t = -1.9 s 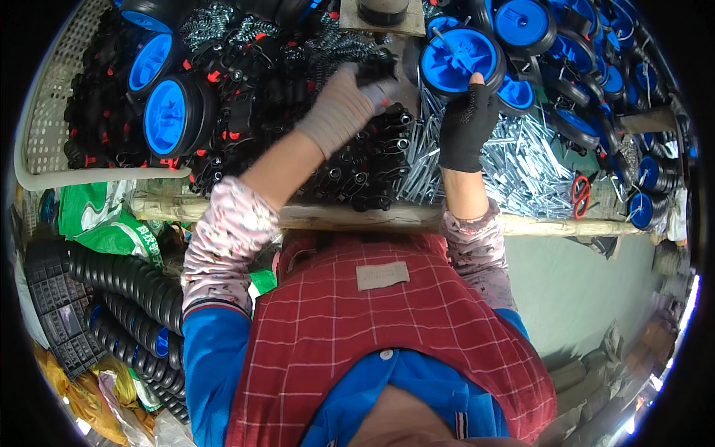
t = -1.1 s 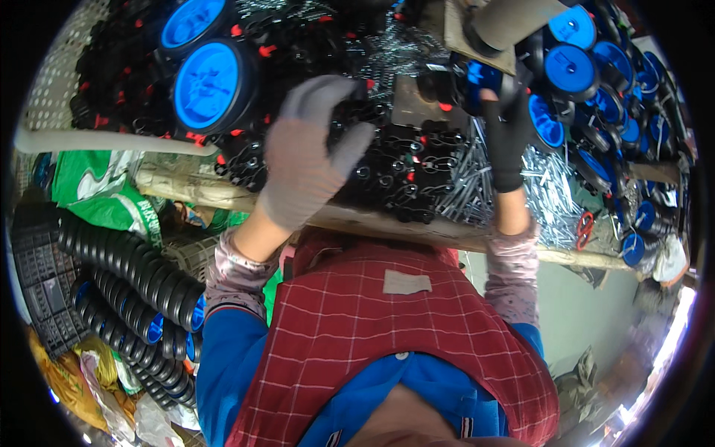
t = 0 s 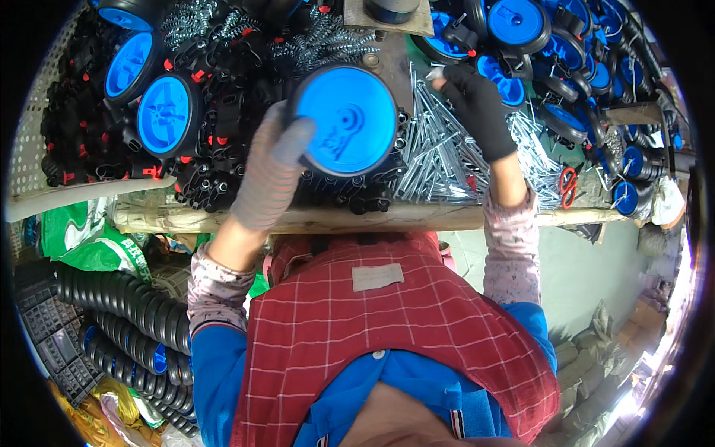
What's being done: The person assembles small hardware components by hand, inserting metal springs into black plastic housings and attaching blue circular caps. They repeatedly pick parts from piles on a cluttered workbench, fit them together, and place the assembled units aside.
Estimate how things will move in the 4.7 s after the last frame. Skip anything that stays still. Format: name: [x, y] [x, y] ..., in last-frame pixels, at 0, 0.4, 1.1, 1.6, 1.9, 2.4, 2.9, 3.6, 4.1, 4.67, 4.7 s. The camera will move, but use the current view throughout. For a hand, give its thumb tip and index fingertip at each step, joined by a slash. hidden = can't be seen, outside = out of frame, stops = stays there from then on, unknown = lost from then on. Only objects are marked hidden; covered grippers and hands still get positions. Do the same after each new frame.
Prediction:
blue wheel with black tire: [344, 121] [370, 116] [478, 95] [445, 57] [451, 68] [423, 57] [500, 83] stops
blue wheel with black tire: [168, 114] [168, 114] [168, 114] [168, 114] [168, 114] [168, 114] [165, 107] [375, 119] [360, 128] [452, 82] [452, 81]
black plastic housing with red tab: hidden hidden [390, 115] [380, 78] [369, 59] [372, 66] hidden hidden hidden hidden hidden
black plastic housing with red tab: hidden hidden hidden hidden hidden hidden hidden hidden hidden [278, 96] [306, 90]
metal axle pin: [431, 76] [440, 83] [453, 96] [431, 43] [414, 57] [360, 45] hidden hidden hidden hidden hidden
metal axle pin: hidden hidden hidden hidden hidden hidden hidden [422, 111] [376, 103] [435, 57] [436, 53]
left hand: [303, 117]/[308, 100] [356, 116]/[353, 102] [390, 125]/[387, 102] [404, 100]/[383, 81] [397, 61]/[377, 65] [344, 106]/[329, 75] [194, 122]/[172, 108] [344, 105]/[352, 98] [329, 113]/[355, 108] [295, 111]/[259, 76] [326, 109]/[291, 69]
right hand: [438, 88]/[436, 80] [388, 120]/[390, 108] [486, 106]/[488, 98] [460, 71]/[455, 71] [453, 76]/[456, 72] [402, 68]/[432, 40] [478, 61]/[478, 54] [412, 113]/[412, 80] [396, 190]/[383, 113] [464, 102]/[465, 93] [460, 99]/[464, 90]

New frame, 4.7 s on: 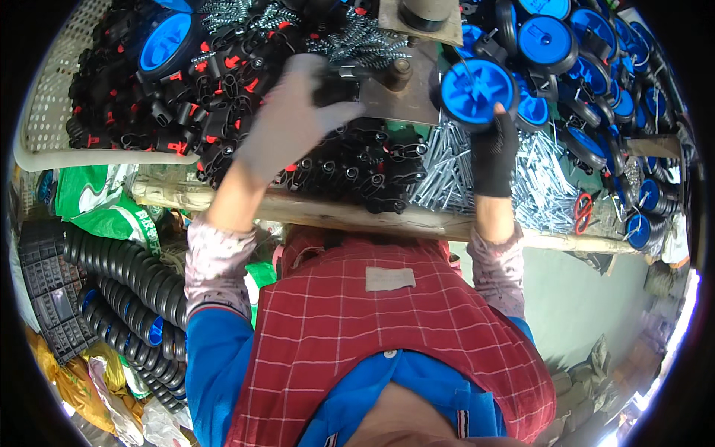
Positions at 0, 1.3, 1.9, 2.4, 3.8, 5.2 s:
blue wheel with black tire: [478, 93] [454, 65] [475, 44] [475, 44] [475, 44] hidden
blue wheel with black tire: [166, 42] [165, 39] [373, 112] [403, 116] [475, 76] [470, 44]
blue wheel with black tire: outside outside outside outside outside [160, 11]
black plastic housing with red tab: [335, 87] [424, 78] [491, 50] [491, 50] hidden hidden
black plastic housing with red tab: hidden hidden hidden hidden [395, 67] [490, 49]
metal axle pin: [465, 65] [430, 89] hidden hidden hidden hidden
metal axle pin: hidden hidden hidden [429, 113] [443, 60] hidden
left hand: [354, 107]/[323, 65] [176, 66]/[163, 49] [323, 105]/[323, 80] [383, 108]/[391, 89] [424, 73]/[405, 72] [142, 36]/[147, 4]
right hand: [484, 112]/[489, 103] [468, 60]/[480, 47] [466, 92]/[471, 85] [424, 153]/[434, 77] [478, 87]/[481, 81] [457, 79]/[459, 82]

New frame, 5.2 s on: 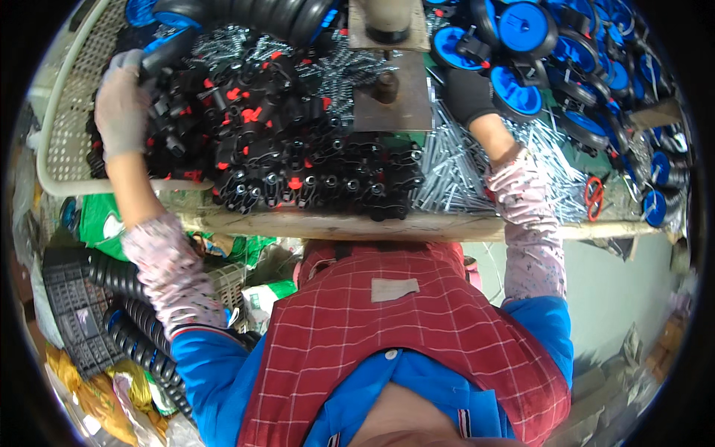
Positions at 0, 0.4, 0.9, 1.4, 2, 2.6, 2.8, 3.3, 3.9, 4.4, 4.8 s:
blue wheel with black tire: [168, 50] [347, 130] [374, 160] [445, 129] [459, 72] [459, 84] [453, 82] [435, 70] [458, 48] stops
black plastic housing with red tab: hidden hidden hidden hidden [447, 136] [390, 77] [397, 76] [410, 83] [478, 50] stops
metal axle pin: hidden [380, 130] [397, 169] [416, 172] [446, 59] [427, 77] [424, 74] [382, 65] hidden hidden hidden
left hand: [155, 73]/[155, 45] [325, 140]/[316, 121] [356, 159]/[361, 139] [330, 176]/[308, 151] [447, 154]/[430, 114] [413, 84]/[396, 85] [412, 82]/[397, 86] [251, 16]/[254, 4] [170, 14]/outside [182, 26]/outside [174, 30]/outside
right hand: [452, 84]/[455, 86] [417, 134]/[413, 118] [411, 169]/[396, 158] [457, 157]/[465, 123] [479, 95]/[474, 84] [463, 99]/[473, 87] [451, 92]/[460, 82] [423, 89]/[447, 66] [477, 86]/[482, 86] [471, 96]/[471, 92] [465, 93]/[472, 83]

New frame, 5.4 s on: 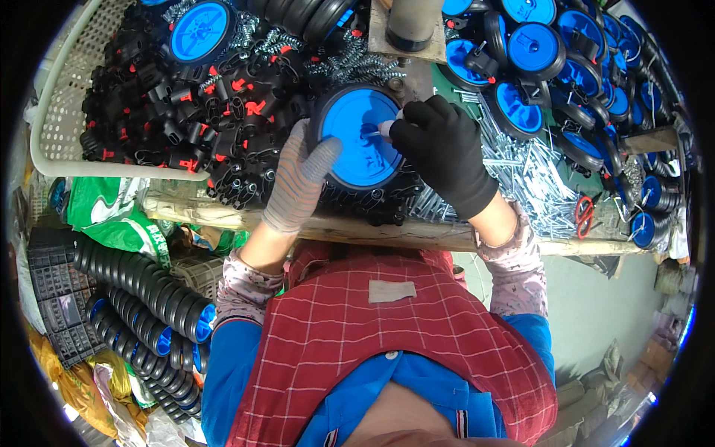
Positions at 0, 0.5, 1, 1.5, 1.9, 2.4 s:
blue wheel with black tire: [360, 136] [384, 141] [467, 121] [465, 84] [473, 98] [440, 86]
black plastic housing with red tab: hidden hidden hidden [413, 124] [387, 85] [395, 83]
metal axle pin: [375, 133] [412, 133] [440, 133] [453, 66] [446, 85] [416, 80]
left hand: [333, 139]/[334, 123] [328, 132]/[360, 124] [230, 64]/[217, 51] [432, 145]/[425, 120] [407, 91]/[391, 88] [412, 90]/[394, 92]
right hand: [395, 138]/[390, 133] [401, 181]/[381, 132] [486, 136]/[487, 124] [479, 100]/[479, 91] [477, 110]/[482, 103] [424, 103]/[448, 86]

